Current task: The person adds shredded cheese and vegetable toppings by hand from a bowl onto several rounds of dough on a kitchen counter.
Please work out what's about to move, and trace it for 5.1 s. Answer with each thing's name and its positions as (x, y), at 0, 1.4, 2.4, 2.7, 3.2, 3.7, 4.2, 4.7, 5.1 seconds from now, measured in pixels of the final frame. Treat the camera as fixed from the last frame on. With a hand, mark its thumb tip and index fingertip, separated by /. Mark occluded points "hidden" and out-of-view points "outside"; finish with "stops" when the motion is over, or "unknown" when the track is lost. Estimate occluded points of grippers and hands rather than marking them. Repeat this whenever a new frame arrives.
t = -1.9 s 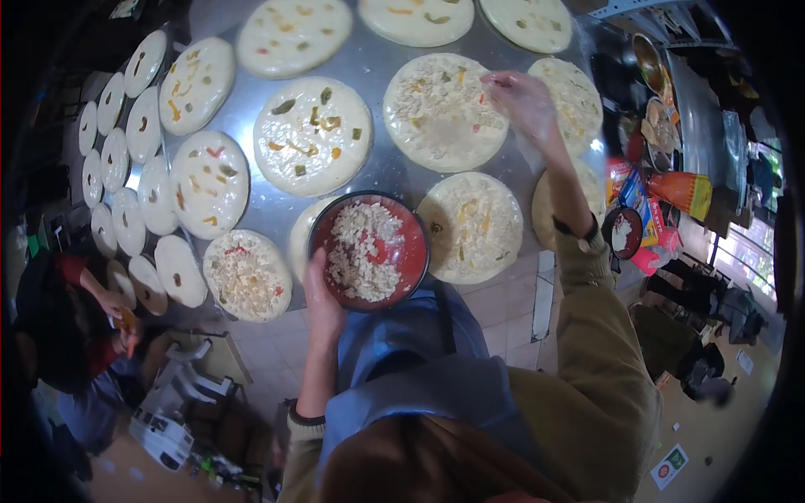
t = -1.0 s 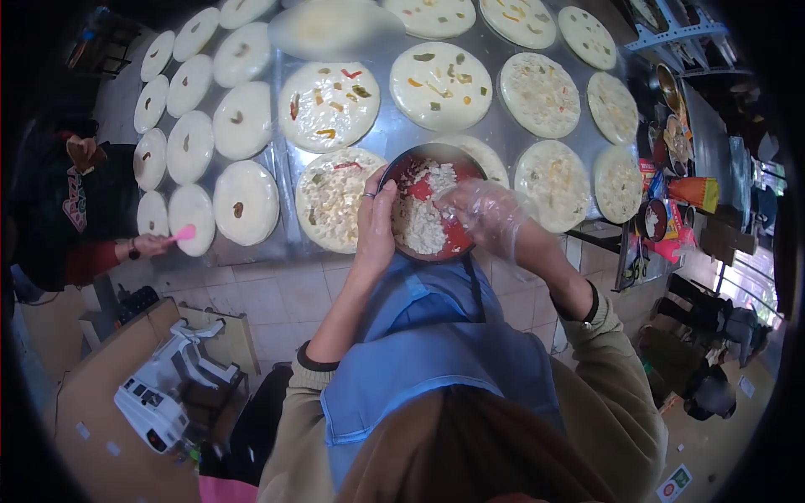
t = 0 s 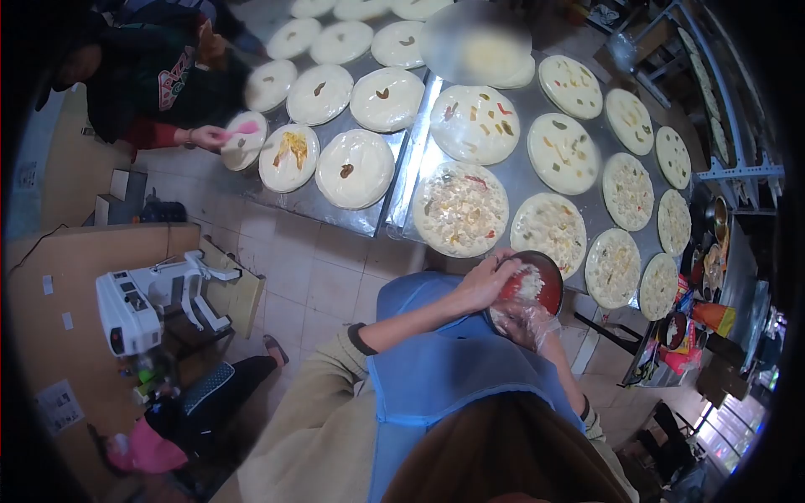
red bowl of shredded cheese: (530, 284) (554, 211) (537, 217) (533, 218) (522, 216) (535, 194) (550, 206) (566, 193) (573, 185)
left hand: (511, 263)/(509, 257) (533, 183)/(533, 182) (506, 197)/(511, 197) (503, 200)/(510, 201) (489, 198)/(496, 199) (509, 172)/(511, 169) (529, 180)/(524, 179) (548, 169)/(543, 167) (556, 161)/(550, 161)
right hand: (500, 322)/(498, 308) (599, 164)/(589, 162) (574, 128)/(570, 126) (567, 124)/(561, 118) (555, 148)/(552, 145) (564, 188)/(556, 178) (545, 238)/(535, 232) (564, 195)/(556, 195) (564, 196)/(560, 192)

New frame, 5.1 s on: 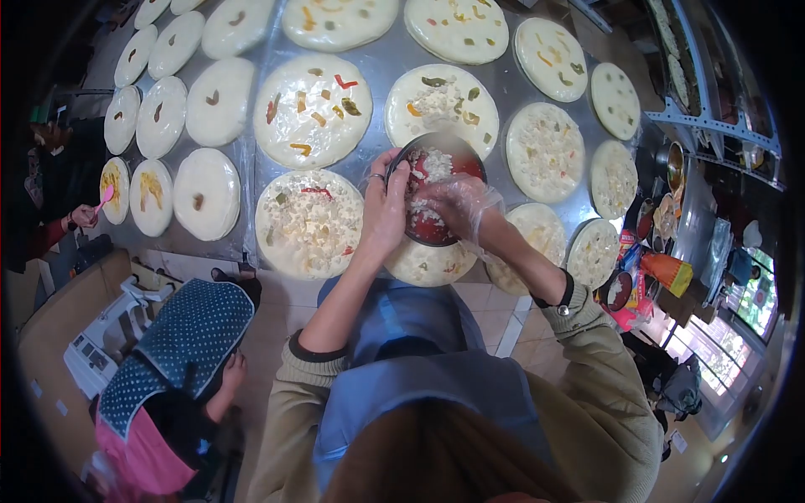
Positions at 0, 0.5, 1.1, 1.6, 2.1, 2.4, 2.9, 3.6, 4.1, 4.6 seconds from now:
red bowl of shredded cheese: (436, 190) (431, 188) (393, 222) (375, 227) (361, 235) (354, 238) (350, 239) (363, 233) (369, 217) (392, 205)
left hand: (402, 163)/(403, 154) (393, 164)/(394, 155) (344, 209)/(355, 196) (325, 220)/(334, 204) (313, 227)/(323, 210) (307, 229)/(319, 210) (302, 228)/(317, 213) (316, 225)/(326, 208) (317, 210)/(330, 195) (343, 190)/(347, 173)
right hand: (430, 202)/(424, 194) (495, 114)/(487, 108) (475, 78)/(470, 73) (442, 78)/(433, 71) (414, 91)/(414, 92) (408, 113)/(400, 103) (432, 149)/(411, 131) (430, 112)/(418, 102) (431, 126)/(419, 117) (400, 238)/(380, 234)

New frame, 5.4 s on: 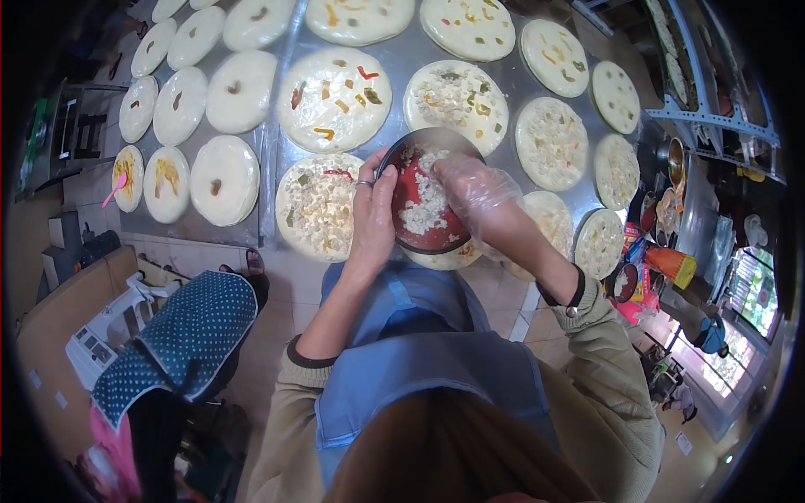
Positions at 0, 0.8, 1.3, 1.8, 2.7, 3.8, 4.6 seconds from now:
red bowl of shredded cheese: (430, 191) (438, 206) (446, 208) (460, 184) (390, 213) (393, 227) (399, 228)
left hand: (390, 166)/(392, 151) (401, 186)/(400, 171) (412, 187)/(411, 176) (428, 155)/(426, 150) (340, 203)/(354, 190) (344, 219)/(358, 204) (349, 218)/(362, 204)
right hand: (448, 187)/(436, 174) (423, 254)/(417, 247) (429, 252)/(424, 247) (459, 198)/(451, 184) (488, 89)/(484, 83) (493, 136)/(482, 128) (485, 131)/(477, 121)

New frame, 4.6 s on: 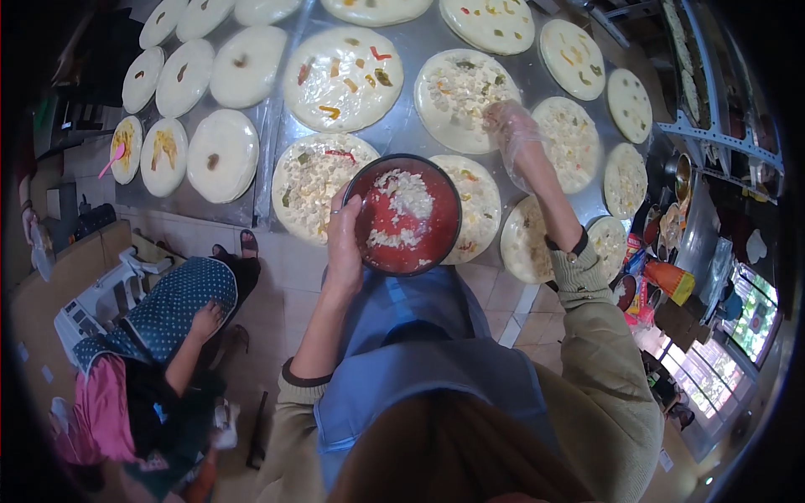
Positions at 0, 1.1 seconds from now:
red bowl of shredded cheese: (401, 215) (423, 203)
left hand: (349, 200)/(364, 187) (375, 180)/(381, 162)
right hand: (498, 123)/(490, 112) (435, 193)/(413, 163)

